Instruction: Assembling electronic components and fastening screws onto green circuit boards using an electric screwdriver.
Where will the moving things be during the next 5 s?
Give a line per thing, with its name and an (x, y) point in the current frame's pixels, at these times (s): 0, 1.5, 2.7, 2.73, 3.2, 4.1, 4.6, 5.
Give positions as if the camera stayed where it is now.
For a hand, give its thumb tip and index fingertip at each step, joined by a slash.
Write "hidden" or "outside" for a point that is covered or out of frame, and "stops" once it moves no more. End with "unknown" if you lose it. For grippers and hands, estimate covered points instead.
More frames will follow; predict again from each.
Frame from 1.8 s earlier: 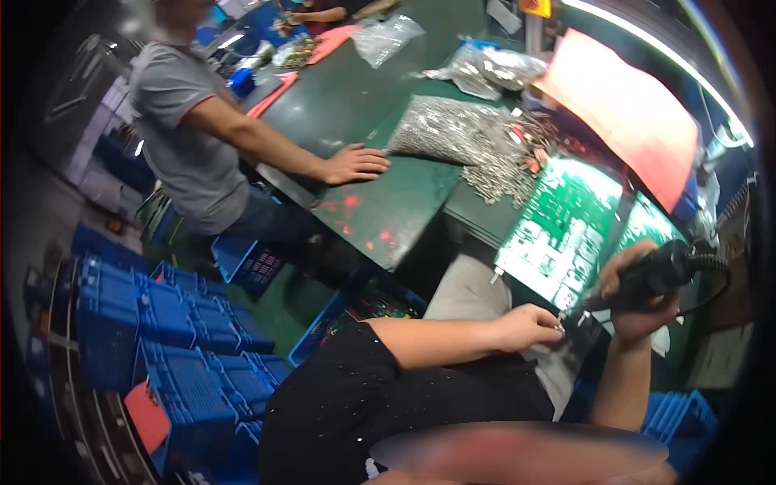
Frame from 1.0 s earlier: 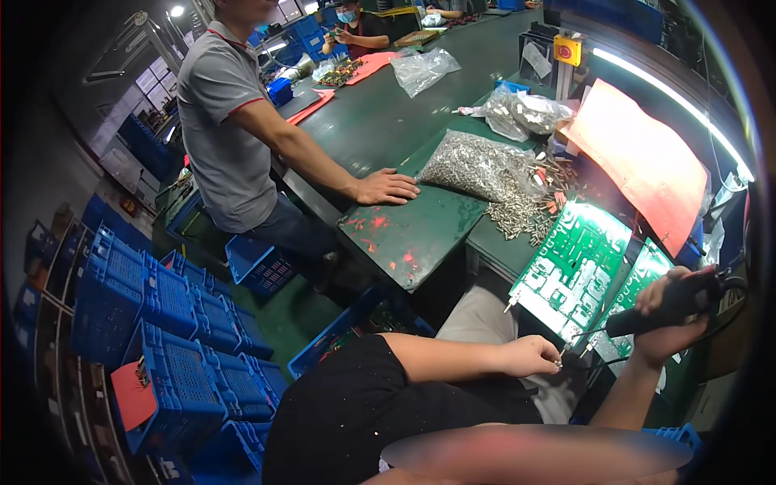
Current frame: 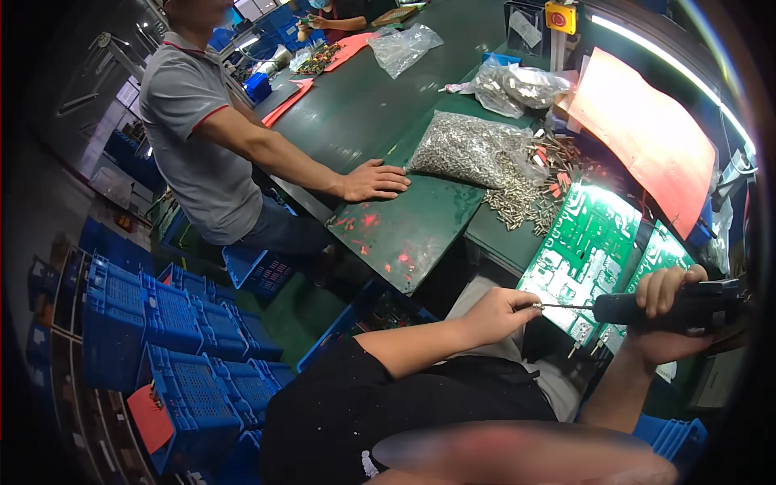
black electric screwdriver: (673, 307) (664, 304) (620, 284) (619, 283) (605, 262) (564, 253) stops
small silver screws: (536, 306) hidden (511, 324) (511, 324) (519, 321) stops
left hand: (538, 314)/(541, 310) (529, 308)/(534, 300) (509, 331)/(512, 328) (509, 332)/(513, 328) (518, 329)/(520, 327) stops
right hand: (716, 335)/(690, 272) (715, 349)/(691, 263) (691, 310)/(627, 233) (688, 312)/(625, 233) (693, 283)/(598, 214) (591, 254)/(593, 213) (644, 230)/(549, 207) (625, 232)/(544, 209)

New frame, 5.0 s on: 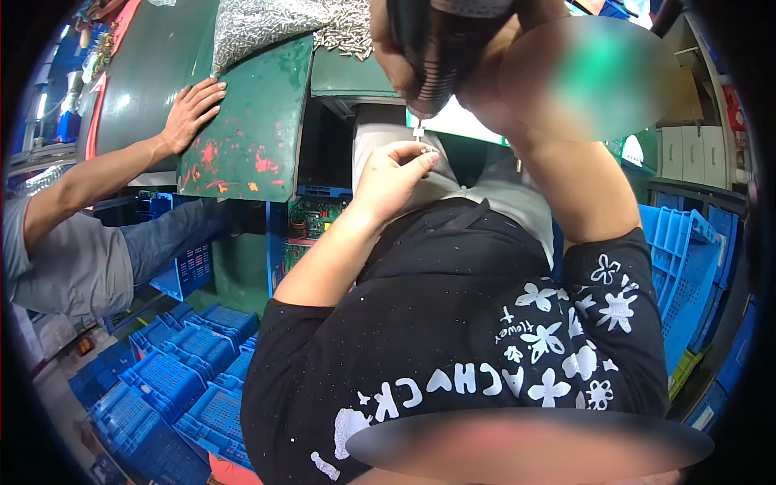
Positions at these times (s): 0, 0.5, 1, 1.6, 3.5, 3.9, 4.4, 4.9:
black electric screwdriver: (446, 42) (558, 65) (675, 169) (685, 165) (647, 130) (642, 125) (637, 121) (695, 196)
small silver screws: (430, 150) (426, 153) (496, 159) (531, 135) hidden hidden hidden (542, 184)
left hand: (436, 158)/(436, 158) (430, 163)/(424, 158) (501, 168)/(497, 159) (533, 152)/(527, 136) (538, 182)/(548, 188) (543, 184)/(550, 188) (542, 185)/(549, 189) (550, 197)/(540, 187)

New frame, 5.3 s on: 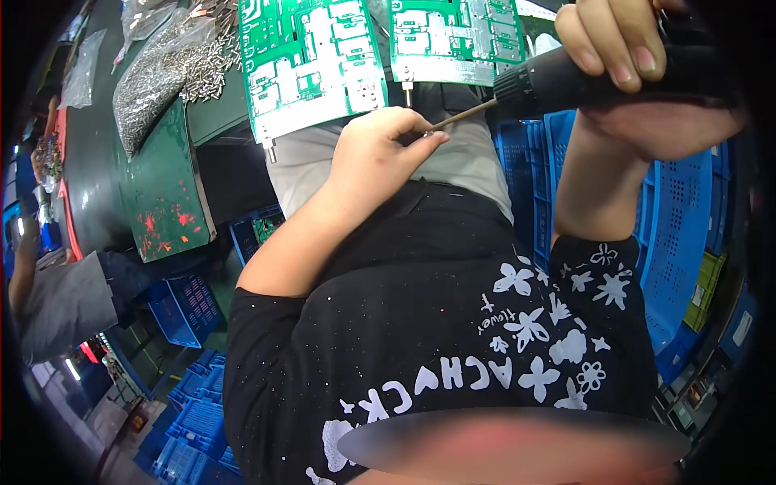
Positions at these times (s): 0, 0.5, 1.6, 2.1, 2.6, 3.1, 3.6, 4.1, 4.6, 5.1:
black electric screwdriver: (612, 73) (615, 77) (663, 95) (669, 109) (673, 109) (675, 114) (644, 63) (647, 62) (643, 59) (644, 87)
left hand: (442, 142)/(424, 138) (441, 138)/(420, 135) (418, 116)/(407, 53) unknown

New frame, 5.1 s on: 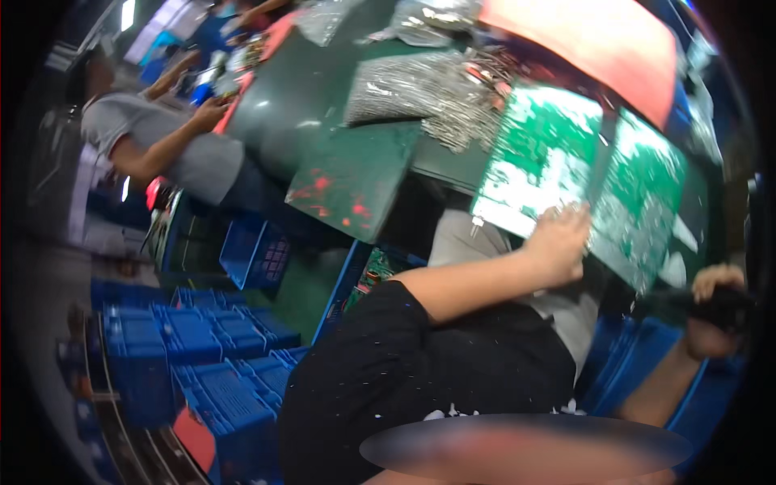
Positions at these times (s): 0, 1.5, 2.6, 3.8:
black electric screwdriver: (709, 309) (732, 190) (696, 326) hidden
left hand: (570, 264)/(578, 210) (574, 255)/(581, 208) (559, 250)/(565, 205) (460, 223)/(456, 217)

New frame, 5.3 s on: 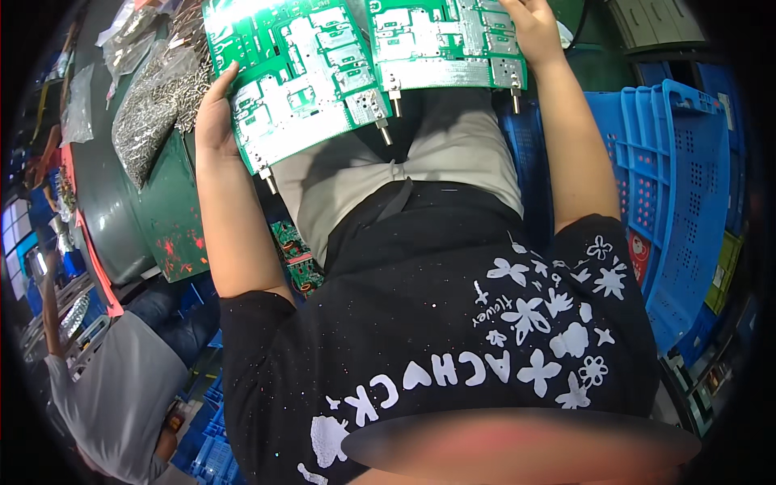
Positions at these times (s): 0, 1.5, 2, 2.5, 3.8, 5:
green circuit board: (297, 73) (230, 191) (194, 225) (206, 274) (184, 141) (217, 80)
green circuit board: (443, 30) (439, 1) stops
left hand: (236, 64)/(259, 56) (197, 209)/(195, 163) (143, 258)/(152, 193) (143, 311)/(136, 226) (142, 141)/(164, 91) (177, 81)/(194, 75)
right hand: outside (292, 135)/(282, 119) (288, 155)/(266, 150) (277, 172)/(264, 149) (525, 71)/(530, 34) outside

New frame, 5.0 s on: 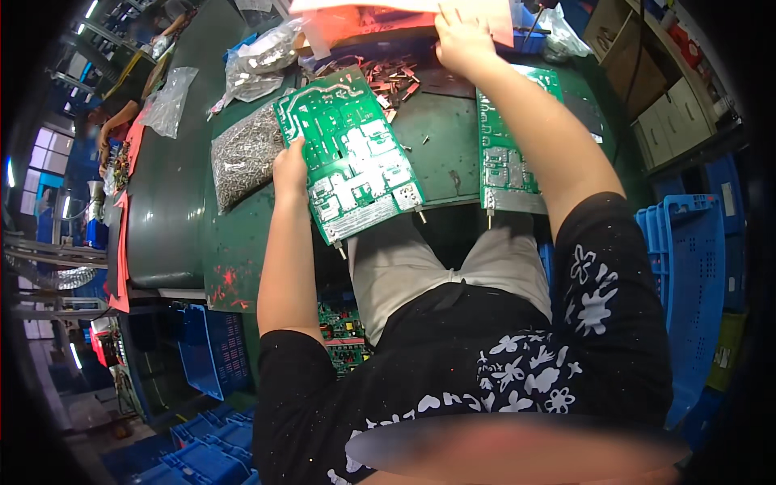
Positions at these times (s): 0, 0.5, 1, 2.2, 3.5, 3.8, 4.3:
green circuit board: (349, 155) (360, 179) stops
pink foam sheet: (400, 18) (304, 106) (239, 341) (345, 358) (346, 346) (346, 344) (334, 349)
left hand: (297, 138)/(309, 140) (204, 165)/(236, 139) (200, 373)/(193, 356) (345, 405)/(338, 399) (341, 390)/(340, 407) (345, 379)/(338, 393) (360, 338)/(359, 333)
right hand: (443, 44)/(442, 19) (416, 144)/(405, 122) (365, 265)/(330, 251) (429, 270)/(404, 261) (419, 282)/(391, 272) (417, 237)/(391, 219) (373, 122)/(382, 122)

